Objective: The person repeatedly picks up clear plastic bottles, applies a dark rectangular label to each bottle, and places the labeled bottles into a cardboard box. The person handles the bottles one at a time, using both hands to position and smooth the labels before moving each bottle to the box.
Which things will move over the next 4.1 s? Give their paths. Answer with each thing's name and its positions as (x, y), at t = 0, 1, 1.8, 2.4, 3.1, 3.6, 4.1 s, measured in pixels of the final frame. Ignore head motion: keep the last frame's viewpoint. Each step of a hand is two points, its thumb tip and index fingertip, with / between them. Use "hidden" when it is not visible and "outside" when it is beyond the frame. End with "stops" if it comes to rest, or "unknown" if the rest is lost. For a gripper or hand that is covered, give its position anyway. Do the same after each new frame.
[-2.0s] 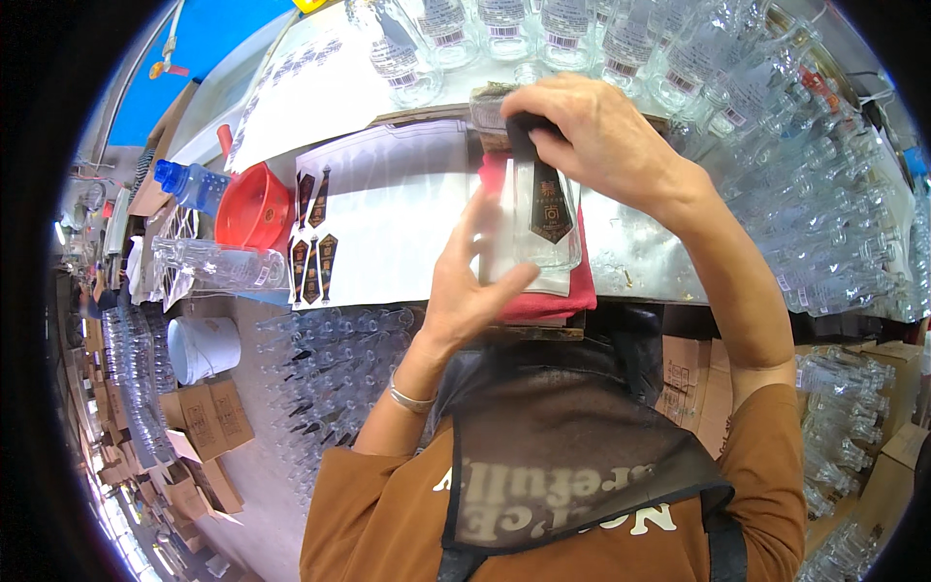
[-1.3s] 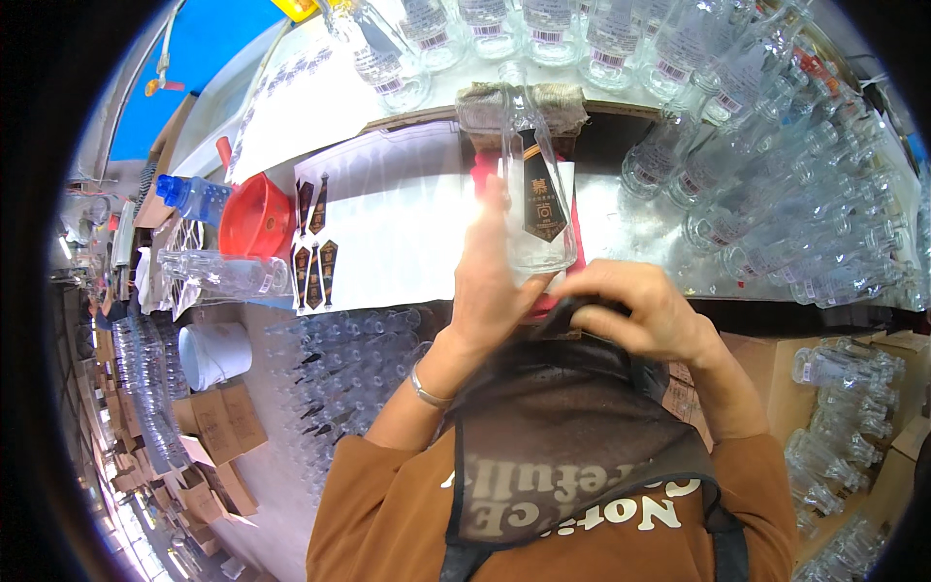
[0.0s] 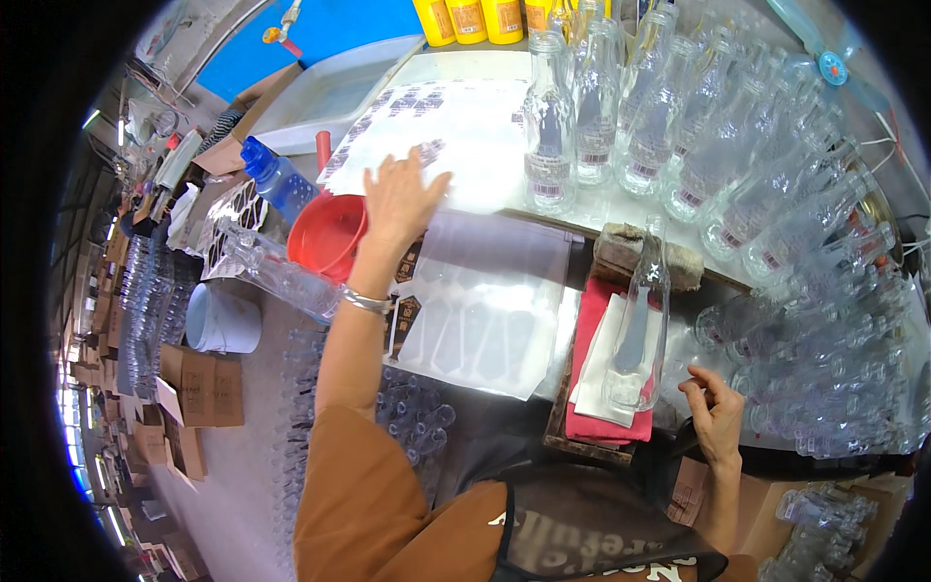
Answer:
clear bottle: (642, 323) (626, 311) (624, 317) (626, 315) (625, 315) (629, 317) (631, 322)
black squeegee card: (684, 439) hidden hidden (653, 424) (651, 418) (680, 350) (653, 313)
clear barcode label: (428, 154) (537, 257) (640, 339) (638, 340) (635, 339) (641, 341) (641, 346)
left hand: (446, 174)/(411, 145) (534, 270)/(544, 256) (629, 353)/(643, 308) (624, 363)/(641, 314) (631, 360)/(641, 306) (628, 360)/(641, 307) (622, 382)/(605, 286)
right hand: (688, 383)/(691, 367) (633, 400)/(657, 356) (644, 403)/(659, 360) (646, 364)/(655, 324) (645, 357)/(655, 322) (689, 343)/(682, 321) (662, 311)/(654, 283)

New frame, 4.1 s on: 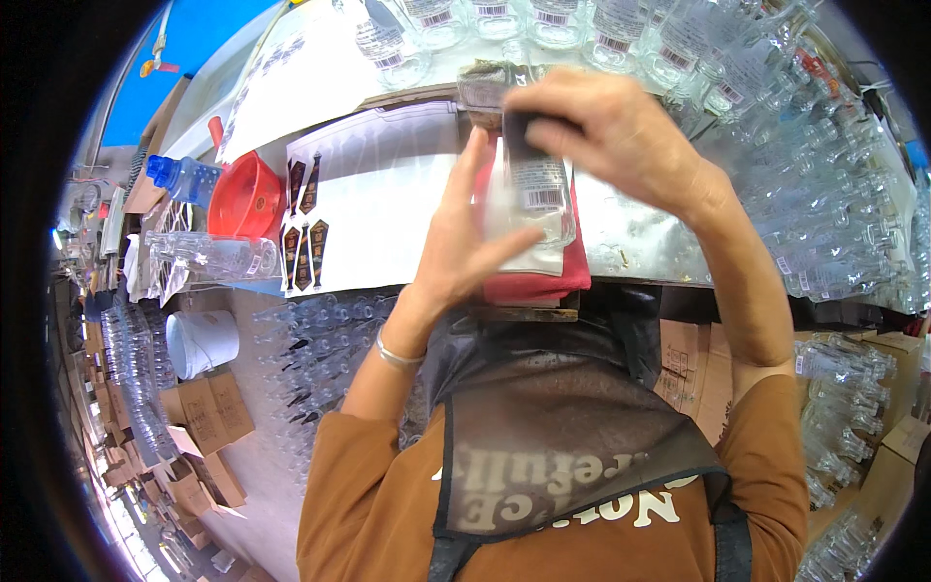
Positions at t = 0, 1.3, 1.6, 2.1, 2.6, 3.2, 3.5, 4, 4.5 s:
clear bottle: (537, 167) (516, 163) (527, 169) (527, 165) (512, 174) (753, 297) (824, 411) (826, 393) (830, 395)
black squeegee card: (527, 131) (591, 131) (560, 97) (529, 174) (594, 127) (815, 351) (819, 436) (828, 410) (821, 464)
clear barcode label: (541, 180) (512, 177) (531, 177) (521, 184) (512, 191) (740, 341) (812, 412) (817, 392) (818, 393)
left hand: (534, 227)/(476, 129) (517, 257)/(466, 164) (538, 254)/(467, 162) (536, 257)/(459, 165) (525, 138)/(484, 113) (649, 286)/(622, 153) (665, 290)/(676, 203) (669, 284)/(690, 223) (659, 279)/(680, 226)
right hand: (537, 126)/(514, 99) (587, 168)/(583, 145) (566, 108)/(563, 86) (546, 160)/(538, 137) (622, 121)/(595, 103) (799, 326)/(815, 309) (856, 407)/(855, 414) (857, 392)/(855, 406) (847, 438)/(853, 449)

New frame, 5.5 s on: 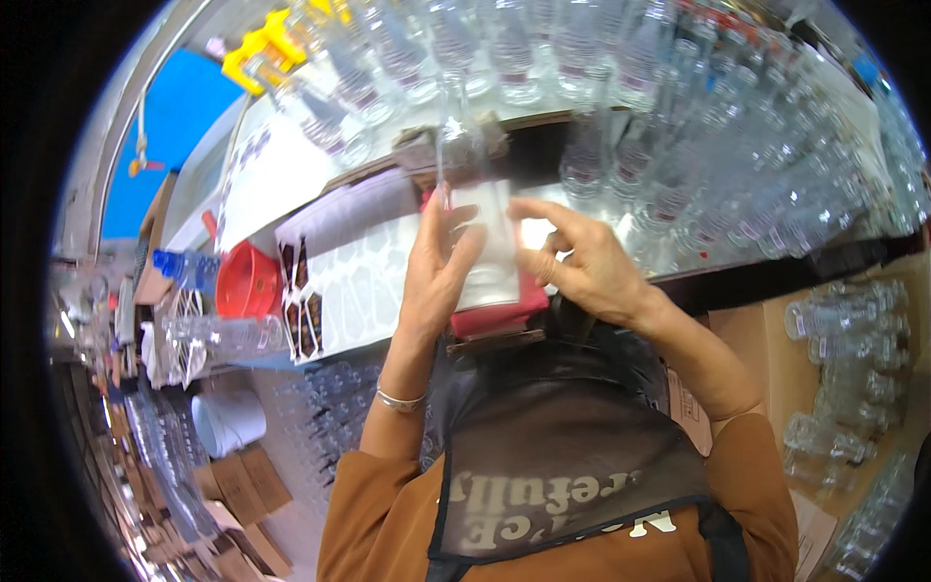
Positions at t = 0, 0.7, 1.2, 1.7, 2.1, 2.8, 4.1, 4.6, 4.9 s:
black squeegee card: hidden (545, 301) (584, 303) (617, 295) (616, 293) (556, 256) (557, 274) (551, 285) (551, 287)
black tie-shaped label: (314, 316) (314, 316) (314, 316) (357, 314) (361, 306) (461, 211) (472, 212) stops
left hand: (482, 231)/(449, 187) (482, 252)/(439, 206) (411, 277)/(367, 253) (406, 347)/(376, 313) (356, 307)/(364, 300) (463, 227)/(461, 194) (463, 228)/(435, 181) (473, 244)/(439, 196) (470, 238)/(440, 195)
right hand: (519, 246)/(521, 199) (505, 235)/(504, 216) (545, 232)/(537, 216) (576, 223)/(570, 216) (583, 225)/(573, 220) (509, 193)/(503, 182) (494, 217)/(494, 195) (489, 229)/(492, 200) (489, 231)/(492, 203)

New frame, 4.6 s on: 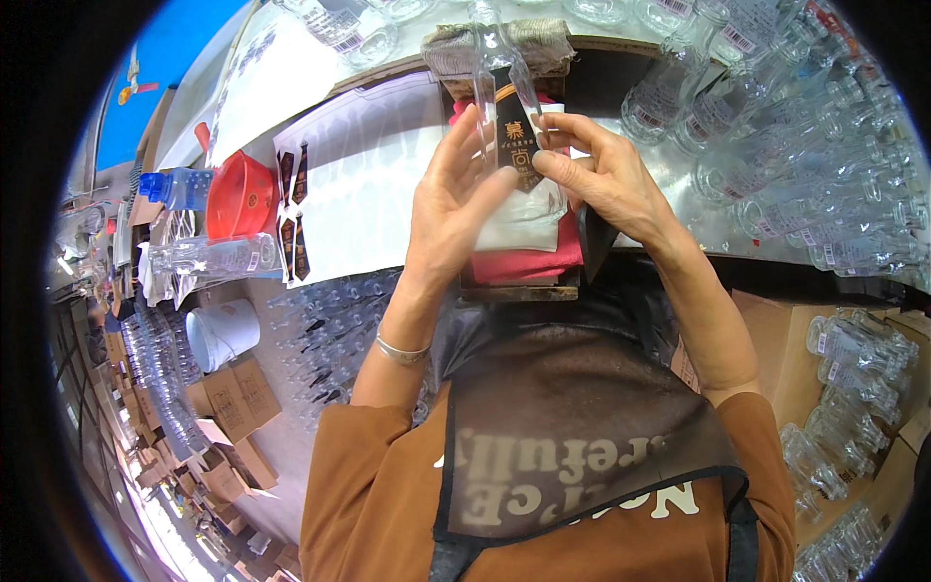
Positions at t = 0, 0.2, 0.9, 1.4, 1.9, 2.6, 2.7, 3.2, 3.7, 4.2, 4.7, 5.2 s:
black squeegee card: (596, 240) (595, 242) (597, 240) (612, 147) (519, 115) (522, 53) (531, 42) (582, 139) (579, 130) (577, 133) (578, 127) (540, 54)
left hand: (512, 176)/(475, 111) (509, 169)/(476, 110) (513, 175)/(476, 115) (516, 177)/(475, 113) (526, 178)/(480, 114) (523, 180)/(477, 118) (523, 180)/(477, 117) (487, 58)/(485, 72) (477, 67)/(501, 82) (480, 57)/(504, 83) (450, 70)/(496, 81) (530, 223)/(466, 130)
right hand: (536, 161)/(539, 125) (534, 164)/(539, 128) (543, 155)/(535, 127) (627, 87)/(605, 94) (506, 91)/(476, 65) (528, 42)/(516, 9) (545, 26)/outside (514, 57)/(531, 96) (502, 54)/(527, 105) (508, 52)/(538, 108) (551, 55)/(540, 77) (557, 48)/(544, 20)

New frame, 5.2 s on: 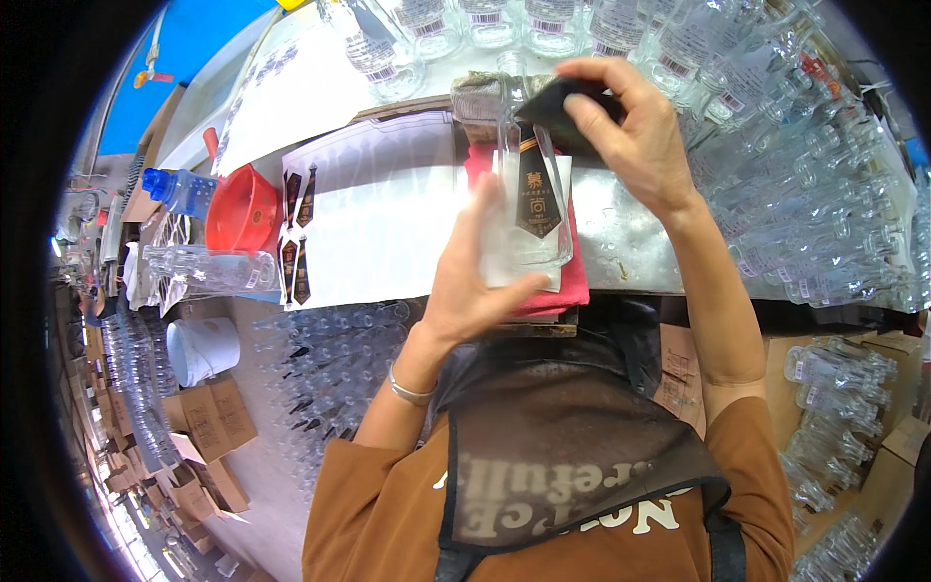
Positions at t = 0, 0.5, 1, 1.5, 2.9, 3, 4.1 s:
black squeegee card: (560, 111) (564, 104) (568, 97) (548, 194) (604, 146) (605, 147) (610, 221)
left hand: (536, 264)/(484, 174) (535, 267)/(479, 178) (538, 266)/(466, 177) (544, 267)/(473, 169) (519, 100)/(504, 147) (518, 101)/(505, 145) (546, 259)/(477, 161)
right hand: (576, 106)/(567, 79) (533, 204)/(497, 194) (560, 112)/(554, 89) (558, 189)/(540, 164) (622, 133)/(612, 104) (622, 134)/(612, 104) (605, 163)/(584, 175)

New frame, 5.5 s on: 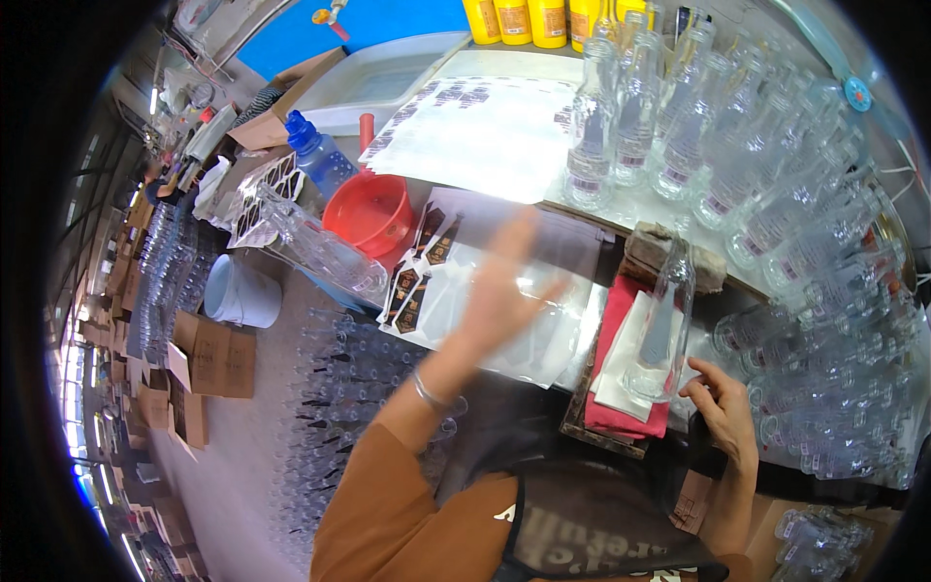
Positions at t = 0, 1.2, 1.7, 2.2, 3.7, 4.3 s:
black squeegee card: (700, 436) (699, 428) (696, 430) (694, 430) (683, 400) (669, 406)
clear barcode label: (378, 147) (373, 152) (351, 170) hidden (701, 359) (691, 361)
left hand: (554, 281)/(526, 216) (423, 140)/(390, 140) (376, 162)/(377, 153) (361, 164)/(361, 166) (650, 355)/(667, 312) (646, 340)/(662, 301)
right hand: (690, 387)/(691, 364) (698, 385)/(700, 365) (697, 388)/(700, 368) (695, 388)/(694, 371) (684, 345)/(684, 323) (678, 342)/(664, 324)

